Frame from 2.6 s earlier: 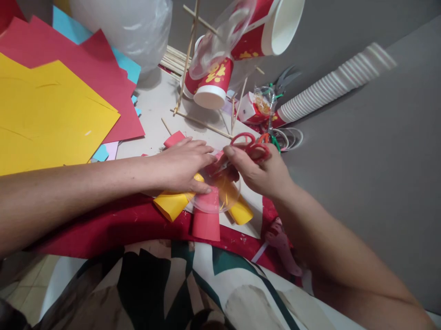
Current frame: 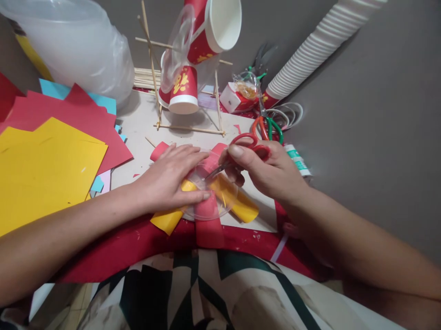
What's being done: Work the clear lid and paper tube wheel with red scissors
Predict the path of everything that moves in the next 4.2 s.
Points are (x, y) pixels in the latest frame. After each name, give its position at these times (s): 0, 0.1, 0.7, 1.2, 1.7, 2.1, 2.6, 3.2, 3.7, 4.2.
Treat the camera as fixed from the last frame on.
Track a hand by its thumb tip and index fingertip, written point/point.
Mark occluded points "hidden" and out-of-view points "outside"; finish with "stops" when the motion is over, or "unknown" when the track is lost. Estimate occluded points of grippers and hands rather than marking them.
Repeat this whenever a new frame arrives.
red-handled scissors: (239, 155) (237, 155) (229, 163) (224, 163) (226, 161) (227, 160) (224, 161) (233, 161) (237, 163) (239, 165)
left hand: (209, 194)/(209, 156) (208, 199)/(209, 157) (205, 204)/(210, 158) (206, 203)/(210, 159) (185, 164)/(191, 135) (178, 187)/(167, 160) (186, 190)/(174, 162) (186, 186)/(176, 160) (186, 184)/(179, 158) (182, 180)/(177, 159)
right hand: (227, 146)/(227, 170) (223, 148)/(228, 172) (215, 163)/(221, 177) (211, 167)/(216, 177) (209, 163)/(222, 180) (211, 163)/(224, 178) (207, 170)/(222, 179) (211, 164)/(222, 179) (210, 164)/(220, 179) (216, 161)/(224, 177)

